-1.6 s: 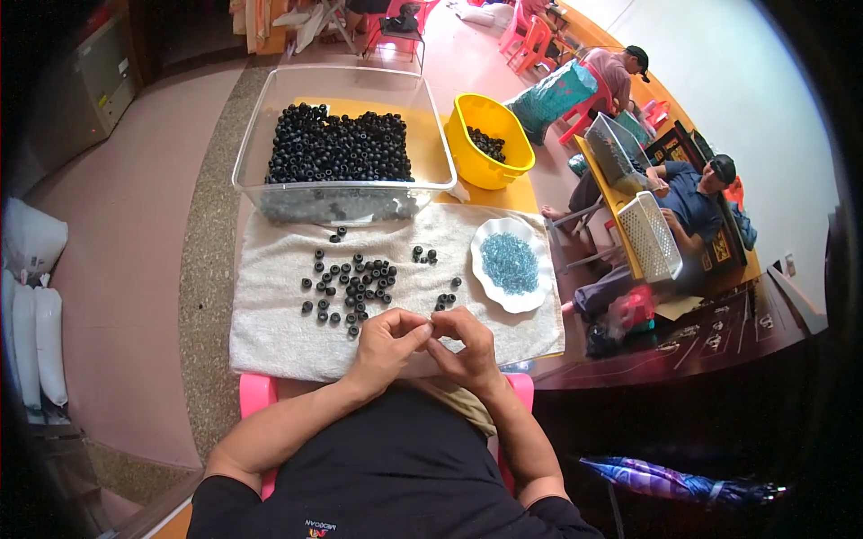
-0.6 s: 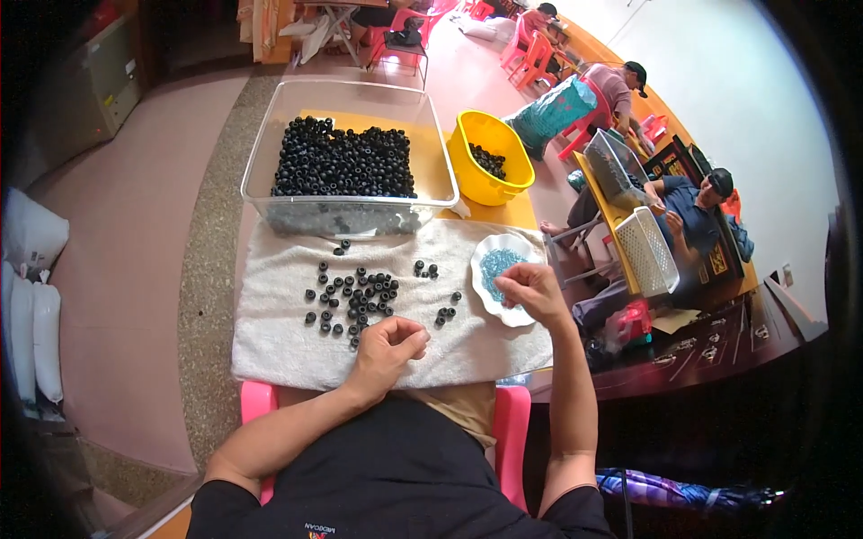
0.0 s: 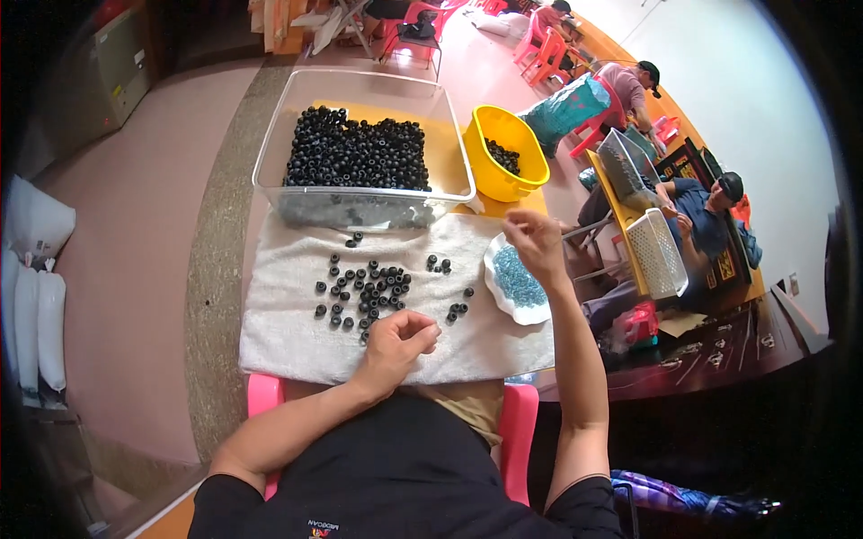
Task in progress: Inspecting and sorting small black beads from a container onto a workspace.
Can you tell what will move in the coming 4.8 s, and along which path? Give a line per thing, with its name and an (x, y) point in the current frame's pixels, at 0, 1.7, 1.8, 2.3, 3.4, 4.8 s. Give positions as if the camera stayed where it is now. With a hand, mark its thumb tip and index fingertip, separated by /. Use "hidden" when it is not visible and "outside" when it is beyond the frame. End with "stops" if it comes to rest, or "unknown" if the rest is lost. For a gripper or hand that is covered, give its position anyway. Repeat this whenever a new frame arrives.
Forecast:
black bead: (406, 279) (406, 279) (406, 279) (405, 279) (442, 334) (440, 335)
right hand: (509, 224)/(510, 218) (449, 281)/(447, 272) (443, 280)/(439, 270) (416, 301)/(410, 286) (453, 346)/(450, 327) (507, 323)/(520, 306)

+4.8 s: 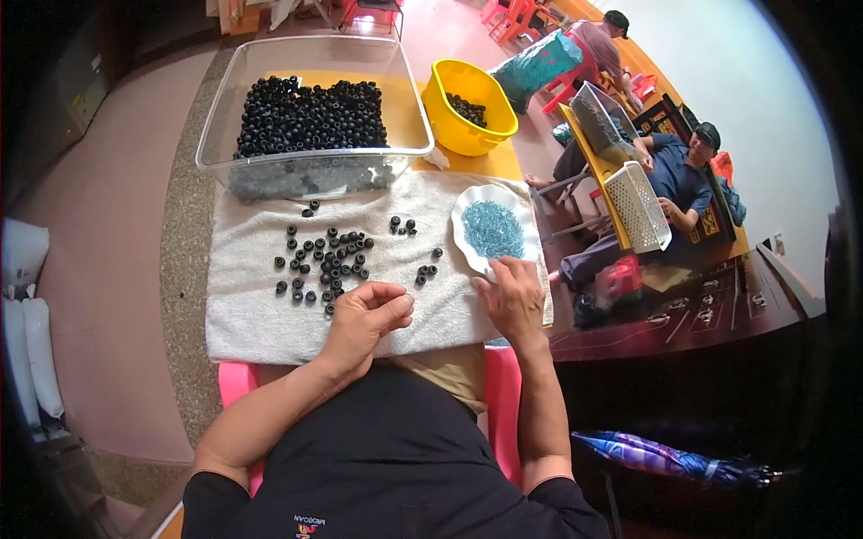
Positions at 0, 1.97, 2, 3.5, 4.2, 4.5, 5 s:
black bead: (409, 300) (426, 308) (426, 309) (415, 297) (419, 305) (422, 307) (425, 318)
left hand: (406, 298)/(404, 295) (422, 310)/(426, 312) (422, 311)/(427, 312) (411, 300)/(414, 302) (414, 304)/(421, 309) (415, 304)/(419, 306) (420, 315)/(422, 311)
right hand: (482, 282)/(494, 264) (430, 319)/(430, 307) (431, 319)/(429, 307) (499, 259)/(502, 249) (426, 310)/(427, 301) (427, 309)/(430, 303) (431, 318)/(430, 312)

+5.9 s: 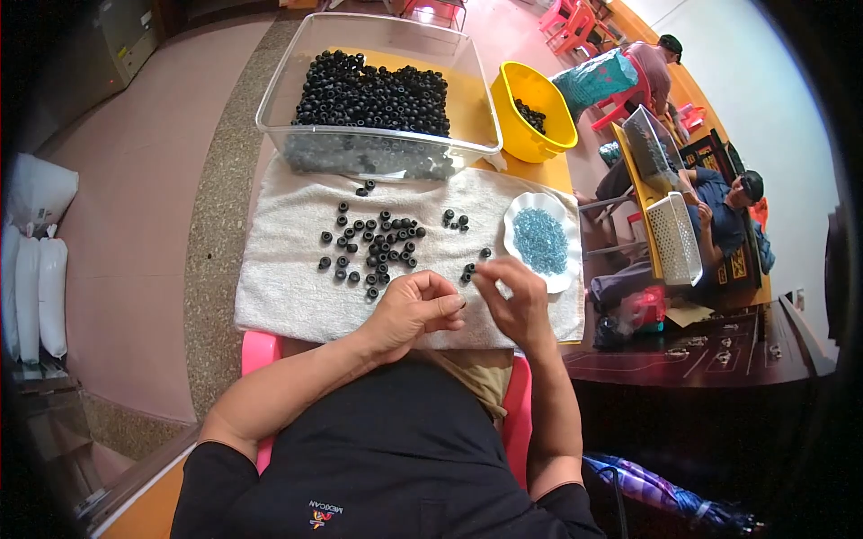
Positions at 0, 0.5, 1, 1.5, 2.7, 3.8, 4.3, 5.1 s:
small black insert: (454, 225) (457, 223) (466, 227) (462, 279) (463, 291) hidden hidden hidden
right hand: (479, 279)/(481, 268) (469, 231)/(467, 224) (475, 237)/(472, 228) (468, 284)/(467, 276) (471, 299)/(472, 290) (473, 315)/(470, 306) (466, 309)/(468, 291) (451, 304)/(469, 284)

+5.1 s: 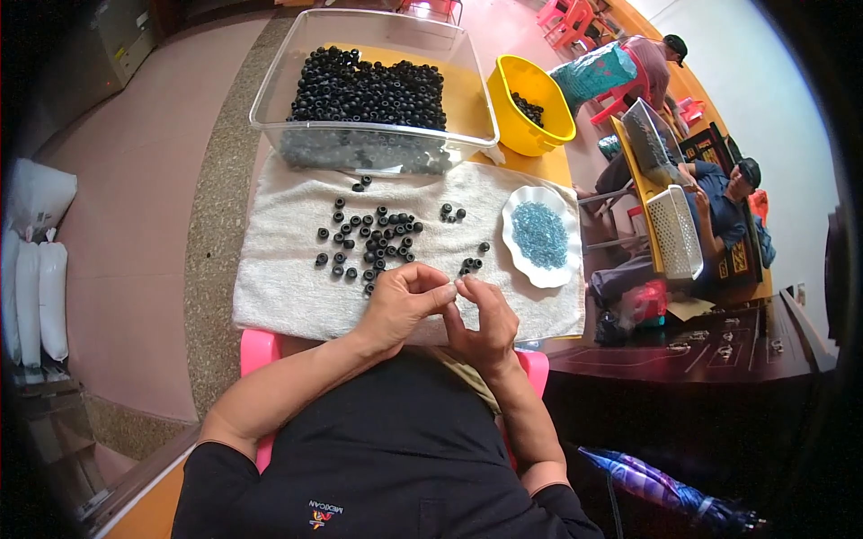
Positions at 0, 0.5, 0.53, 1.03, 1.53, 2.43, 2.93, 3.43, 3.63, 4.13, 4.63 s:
black bead: (454, 284) (453, 278) (457, 281) (564, 123) hidden hidden hidden hidden hidden hidden hidden
black bead: (461, 213) (461, 213) (461, 213) (461, 213) (464, 216) (448, 283) (457, 287) stops
right hand: (450, 299)/(467, 279) (454, 293)/(460, 276) (460, 292)/(465, 275) (558, 145)/(564, 131) (468, 227)/(466, 212) (453, 302)/(457, 279) (454, 308)/(461, 284) (455, 310)/(464, 288) (459, 317)/(462, 287) (458, 307)/(468, 291) (488, 309)/(491, 301)

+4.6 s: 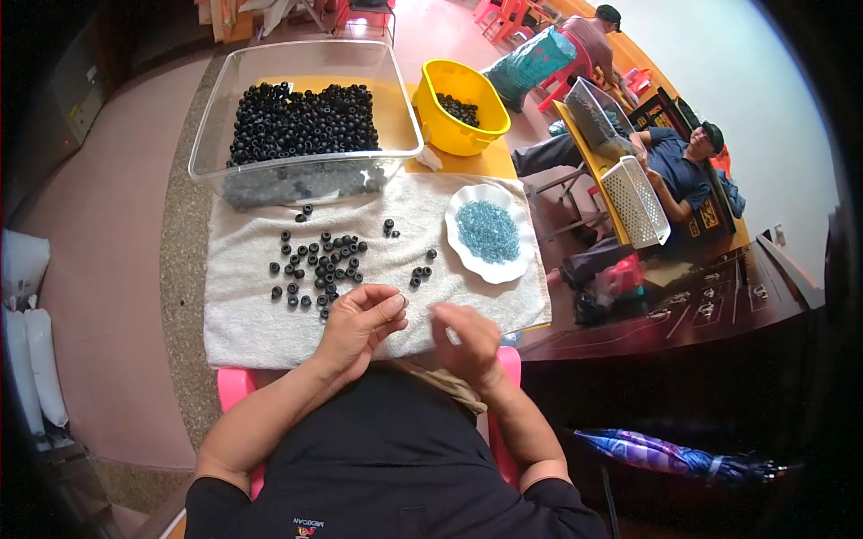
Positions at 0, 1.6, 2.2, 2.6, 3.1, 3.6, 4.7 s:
left hand: (397, 301)/(399, 296) (400, 302)/(401, 299) (403, 304)/(402, 301) (403, 304)/(402, 301) (402, 303)/(403, 301) (412, 309)/(413, 315) (416, 319)/(419, 315)
right hand: (443, 314)/(443, 306) (491, 273)/(492, 269) (491, 286)/(488, 276) (494, 284)/(490, 276) (501, 269)/(501, 262) (459, 297)/(461, 286) (428, 308)/(426, 304)

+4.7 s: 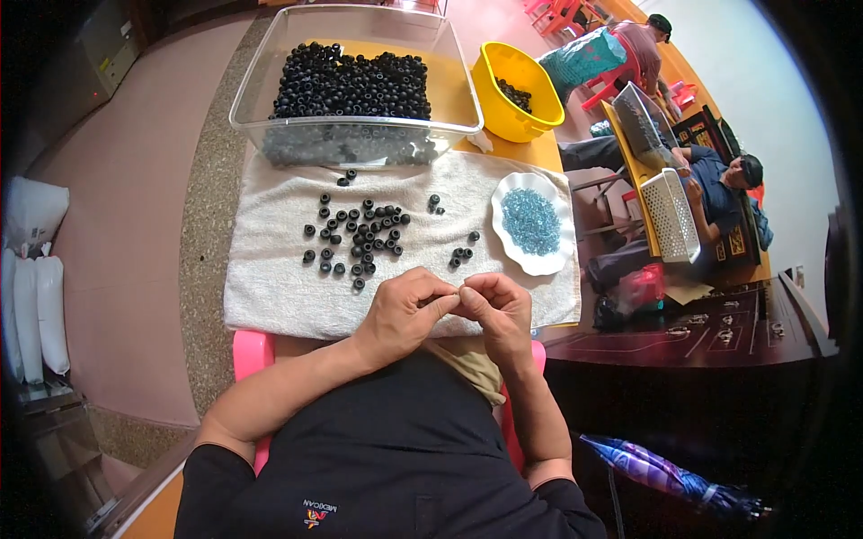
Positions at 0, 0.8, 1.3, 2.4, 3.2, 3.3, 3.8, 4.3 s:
small black insert: (440, 210) (440, 210) (440, 210) (440, 210) (440, 210) (440, 210) (440, 214) (438, 251)
left hand: (452, 301)/(455, 297) (452, 291)/(452, 296) (450, 288)/(452, 293) (454, 305)/(456, 303) (442, 284)/(442, 283) (440, 282)/(439, 281) (441, 280)/(439, 279) (441, 278)/(451, 271)
right hand: (465, 291)/(464, 287) (464, 301)/(472, 296) (509, 266)/(516, 243) (467, 313)/(470, 305) (460, 292)/(460, 277) (463, 266)/(463, 255) (447, 215)/(446, 211) (448, 262)/(442, 251)

